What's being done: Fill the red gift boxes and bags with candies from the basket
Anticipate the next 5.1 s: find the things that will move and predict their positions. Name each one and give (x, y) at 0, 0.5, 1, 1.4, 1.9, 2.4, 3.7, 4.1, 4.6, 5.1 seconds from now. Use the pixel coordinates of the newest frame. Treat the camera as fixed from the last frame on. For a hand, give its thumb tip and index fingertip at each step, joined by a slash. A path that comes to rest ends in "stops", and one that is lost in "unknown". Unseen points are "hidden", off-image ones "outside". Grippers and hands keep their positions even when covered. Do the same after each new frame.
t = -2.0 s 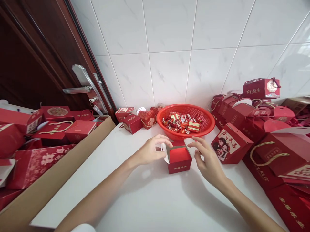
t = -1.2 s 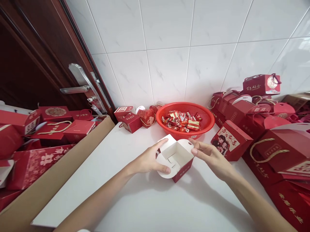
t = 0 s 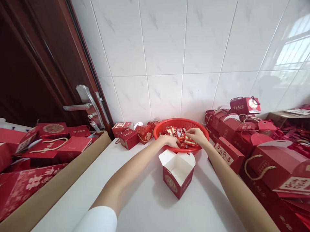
left hand: (178, 152)/(181, 149) (176, 152)/(181, 147) (181, 150)/(182, 147) (186, 142)/(186, 136) (181, 153)/(184, 148) (185, 143)/(186, 140) (181, 152)/(183, 149) (185, 136)/(185, 133) (182, 144)/(184, 140) (181, 155)/(180, 153)
right hand: (186, 134)/(186, 134) (185, 135)/(186, 135) (185, 134)/(186, 135) (183, 137)/(183, 134) (188, 136)/(186, 136) (185, 134)/(186, 135) (185, 136)/(189, 137) (185, 130)/(188, 133) (188, 129)/(190, 128) (188, 129)/(189, 128)

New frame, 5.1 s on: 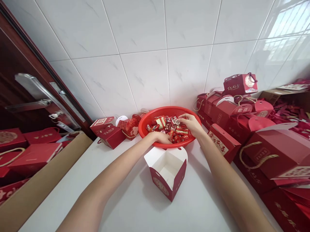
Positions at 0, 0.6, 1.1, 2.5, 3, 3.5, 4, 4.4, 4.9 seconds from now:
red wrapped candy with round white label: (177, 121) (176, 120) (174, 125) (180, 117) stops
left hand: (171, 151)/(169, 148) (177, 131)/(170, 136) (173, 140)/(166, 139) (171, 130)/(169, 134) (165, 129)/(167, 128) (162, 147)/(158, 145) (168, 145)/(170, 145) (173, 129)/(174, 127) (171, 142)/(170, 142)
right hand: (177, 120)/(179, 119) (178, 119)/(179, 118) (175, 124)/(176, 124) (180, 119)/(180, 115) stops

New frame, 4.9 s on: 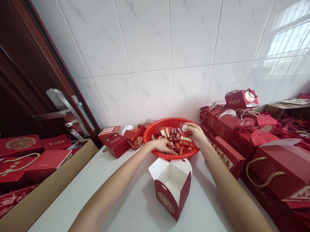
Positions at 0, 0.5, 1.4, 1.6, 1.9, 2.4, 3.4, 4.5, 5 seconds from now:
red wrapped candy with round white label: (185, 128) (184, 128) (183, 129) (183, 129) (183, 129) (183, 129) (181, 130) (180, 133) (182, 132)
left hand: (175, 153)/(173, 153) (173, 158)/(177, 158) (165, 151)/(162, 149) (165, 158)/(167, 154) (164, 157)/(166, 156) (173, 142)/(176, 133) (178, 147)/(181, 147) (175, 131)/(173, 134) (169, 142)/(167, 141)
right hand: (184, 129)/(185, 125) (184, 130)/(185, 125) (184, 130)/(184, 125) (184, 130)/(184, 125) (184, 130)/(184, 125) (183, 130)/(183, 126) (180, 131)/(182, 129) (177, 134)/(180, 132) (180, 130)/(182, 130)

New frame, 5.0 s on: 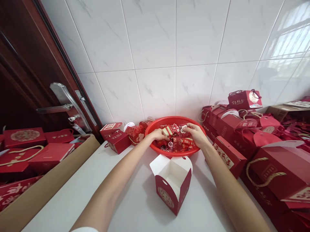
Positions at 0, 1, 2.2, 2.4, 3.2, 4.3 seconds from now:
red wrapped candy with round white label: (184, 130) (184, 129) (184, 129) (184, 128) (187, 125) hidden
left hand: (170, 140)/(168, 139) (172, 137)/(172, 137) (168, 157)/(169, 154) (169, 155)/(166, 152) unknown
right hand: (182, 128)/(184, 128) (182, 127)/(184, 128) (182, 128)/(184, 128) (183, 127)/(185, 127) (185, 123)/(186, 124) (180, 167)/(184, 164)

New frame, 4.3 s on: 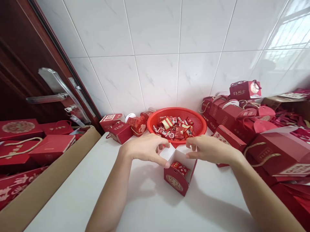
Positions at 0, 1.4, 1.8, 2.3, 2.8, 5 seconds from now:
small red gift box with round gold emblem: (179, 171) (179, 176) (186, 177) (224, 202) outside hidden
left hand: (172, 167)/(169, 150) (181, 176)/(176, 166) (189, 174)/(182, 175) (205, 190)/(200, 181) (189, 180)/(187, 165) (123, 142)/(115, 121)
right hand: (186, 152)/(189, 150) (190, 165)/(188, 159) (179, 191)/(184, 168) (237, 217)/(230, 183) outside (179, 179)/(174, 173)

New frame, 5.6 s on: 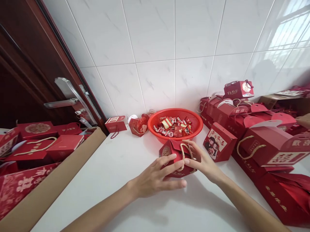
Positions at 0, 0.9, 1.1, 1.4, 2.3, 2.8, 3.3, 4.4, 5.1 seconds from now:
small red gift box with gold rope handle: (177, 159) (175, 161) (175, 162) (176, 161) (184, 166) (184, 166) (184, 161) (180, 163) (180, 163)
left hand: (167, 175)/(185, 182) (174, 187)/(188, 192) (174, 197)/(186, 205) (175, 179)/(186, 178) (180, 160)/(181, 159) (170, 175)/(168, 176) (178, 169)/(169, 168) (176, 142)/(179, 140) (179, 145)/(177, 144)
right hand: (184, 158)/(181, 142) (184, 155)/(183, 145) (179, 160)/(181, 145) (187, 152)/(184, 148) (188, 154)/(181, 153) (191, 155)/(200, 162) (195, 169)/(186, 145) (181, 137)/(179, 128) (181, 138)/(180, 131)

